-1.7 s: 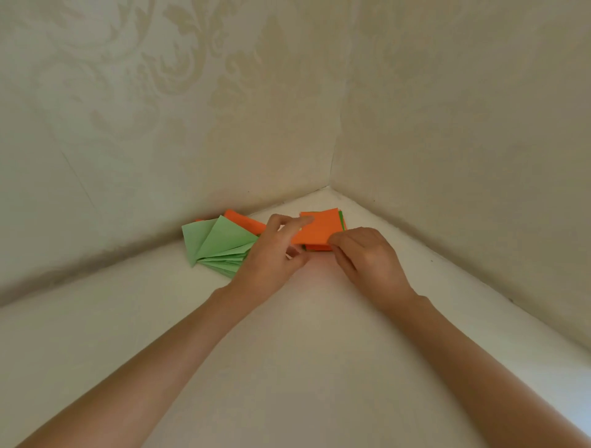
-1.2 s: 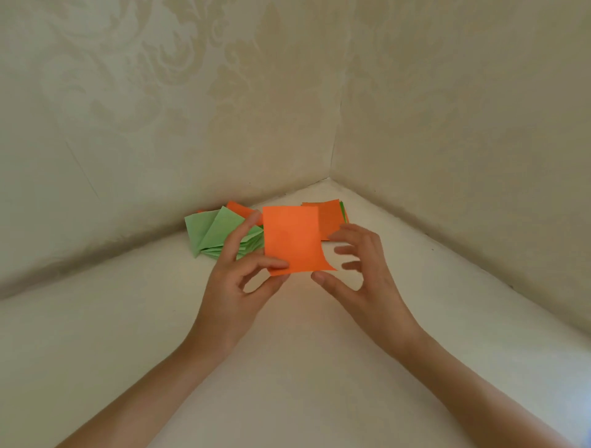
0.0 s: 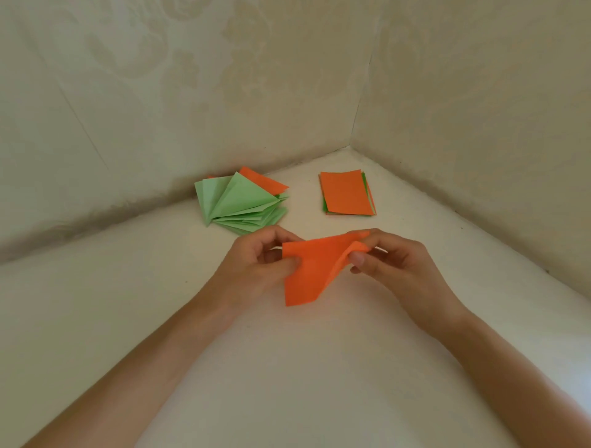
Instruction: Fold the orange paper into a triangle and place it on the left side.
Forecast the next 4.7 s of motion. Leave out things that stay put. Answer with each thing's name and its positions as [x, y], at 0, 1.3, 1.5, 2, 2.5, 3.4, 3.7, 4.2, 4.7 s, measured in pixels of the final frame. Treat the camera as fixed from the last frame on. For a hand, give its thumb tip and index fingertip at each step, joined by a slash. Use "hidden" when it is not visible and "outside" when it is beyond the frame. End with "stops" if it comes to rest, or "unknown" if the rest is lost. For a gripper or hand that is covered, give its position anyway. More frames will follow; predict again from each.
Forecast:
orange paper sheet: [316, 263] [320, 277] [314, 275] [305, 300] [329, 277] [290, 279] [289, 279] [289, 279] [284, 277]
left hand: [306, 263]/[305, 249] [317, 261]/[325, 247] [313, 257]/[321, 243] [315, 270]/[316, 271] [327, 296]/[330, 286] [291, 331]/[305, 300] [277, 327]/[287, 296] [282, 316]/[285, 302] [258, 263]/[261, 263]
right hand: [350, 259]/[346, 261] [356, 250]/[343, 256] [365, 241]/[344, 258] [339, 262]/[346, 274] [338, 266]/[341, 252] [324, 300]/[304, 290] [330, 296]/[303, 291] [330, 294]/[303, 291] [310, 250]/[311, 219]

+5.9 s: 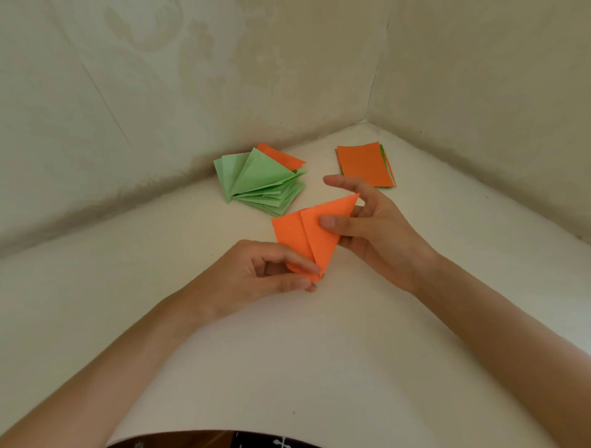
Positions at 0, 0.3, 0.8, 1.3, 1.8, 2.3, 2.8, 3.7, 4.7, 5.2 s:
orange paper sheet: [313, 234] [309, 233] [307, 229] [298, 212] [297, 203] [291, 220] [287, 204] [283, 216] [292, 212] [283, 239]
left hand: [312, 285]/[324, 271] [313, 271]/[301, 249] [300, 254]/[299, 245] [289, 231]/[293, 227] [285, 221]/[294, 215] [298, 248]/[290, 210] [281, 228]/[291, 212] [288, 231]/[273, 211] [279, 223]/[286, 234] [266, 219]/[275, 209]
right hand: [324, 224]/[318, 182] [313, 225]/[320, 191] [317, 219]/[325, 197] [292, 255]/[289, 256] [296, 240]/[292, 254] [306, 248]/[310, 264] [319, 231]/[312, 224] [316, 222]/[328, 210] [311, 222]/[312, 224] [306, 237]/[303, 220]

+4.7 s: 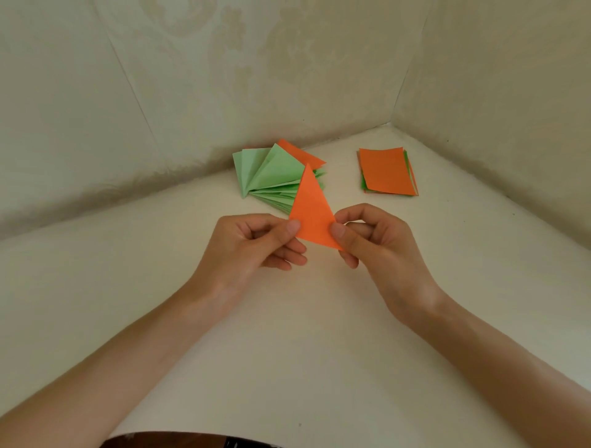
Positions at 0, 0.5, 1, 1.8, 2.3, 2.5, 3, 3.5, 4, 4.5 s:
orange paper sheet: [313, 214] [300, 242] [299, 227] [292, 220] [309, 225] [307, 233] [315, 262] [330, 264] [324, 259] [325, 260]
left hand: [299, 225]/[304, 237] [284, 219]/[296, 210] [273, 210]/[288, 197] [275, 211]/[278, 208] [283, 218]/[289, 214] [267, 198]/[290, 215] [302, 250]/[309, 244] [317, 299]/[318, 285] [318, 294]/[321, 273] [316, 293]/[321, 273]
right hand: [331, 226]/[333, 229] [326, 242]/[323, 223] [324, 258]/[320, 237] [327, 235]/[319, 231] [345, 227]/[340, 214] [352, 225]/[342, 219] [343, 245]/[341, 245] [410, 282]/[357, 262] [381, 279]/[343, 262] [347, 251]/[323, 239]

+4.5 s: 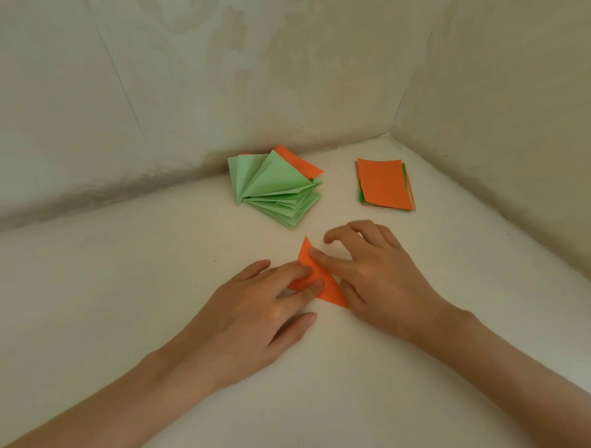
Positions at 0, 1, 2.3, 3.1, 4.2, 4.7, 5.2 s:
orange paper sheet: [319, 275] [316, 258] [290, 193] [283, 191] stops
orange paper sheet: [384, 184] [384, 184] [385, 175] [365, 262] [350, 265] [348, 281] [357, 263]
left hand: [309, 310]/[315, 288] [298, 263]/[299, 248] [258, 226]/[277, 205] [342, 266]/[352, 244] [340, 261]/[319, 264] [346, 263]/[349, 254] [352, 247]/[360, 230]
right hand: [343, 267]/[318, 252] [327, 256]/[336, 252] [386, 190]/[383, 202] [384, 277]/[382, 273] [363, 256]/[379, 269] [361, 258]/[374, 270] [376, 252]/[373, 255]

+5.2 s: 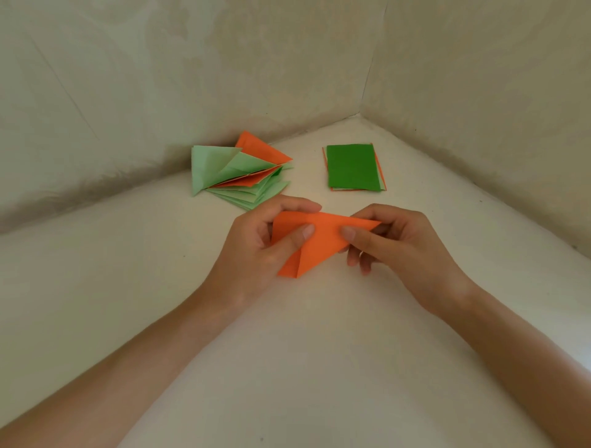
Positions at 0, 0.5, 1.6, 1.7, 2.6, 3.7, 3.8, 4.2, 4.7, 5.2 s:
orange paper sheet: [316, 240] [318, 245] [298, 245] [298, 245] [294, 245] [313, 253] [313, 254] [308, 254] [290, 259] [293, 261]
left hand: [315, 227]/[320, 208] [318, 228]/[321, 213] [267, 291]/[274, 274] [267, 288]/[270, 273] [290, 282]/[279, 265] [307, 244]/[287, 201] [308, 242]/[294, 201] [299, 225]/[299, 216] [284, 211]/[288, 215] [287, 209]/[290, 211]
right hand: [341, 230]/[340, 234] [345, 225]/[343, 233] [347, 242]/[362, 257] [345, 242]/[363, 258] [364, 262]/[322, 253] [304, 217]/[304, 205] [302, 221]/[305, 214] [308, 211]/[312, 199] [312, 219]/[303, 220] [312, 219]/[297, 217]

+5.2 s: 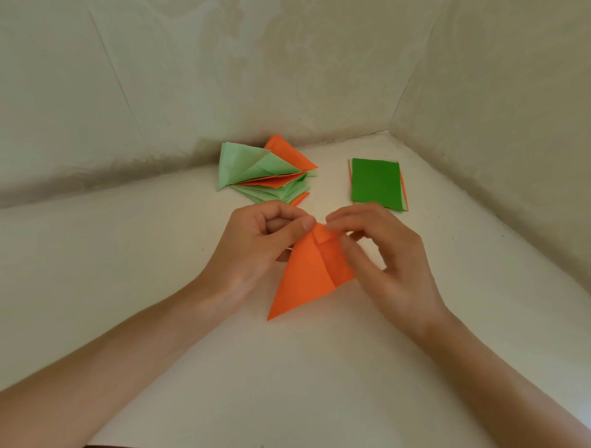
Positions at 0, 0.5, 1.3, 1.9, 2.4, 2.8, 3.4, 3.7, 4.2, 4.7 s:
orange paper sheet: [312, 271] [312, 263] [313, 269] [310, 275] [309, 271] [311, 278] [311, 278] [307, 275] [312, 269] [308, 259]
left hand: [313, 219]/[316, 221] [321, 224]/[325, 225] [321, 236]/[327, 236] [322, 236]/[329, 235] [325, 232]/[329, 231] [325, 241]/[330, 238] [322, 238]/[329, 239] [328, 234]/[331, 236] [317, 224]/[319, 229] [312, 213]/[312, 217]
right hand: [337, 232]/[322, 228] [334, 228]/[329, 238] [338, 242]/[322, 241] [333, 249]/[322, 247] [333, 240]/[325, 238] [333, 247]/[326, 240] [326, 245]/[327, 237] [321, 250]/[320, 248] [323, 232]/[320, 242] [329, 233]/[331, 242]

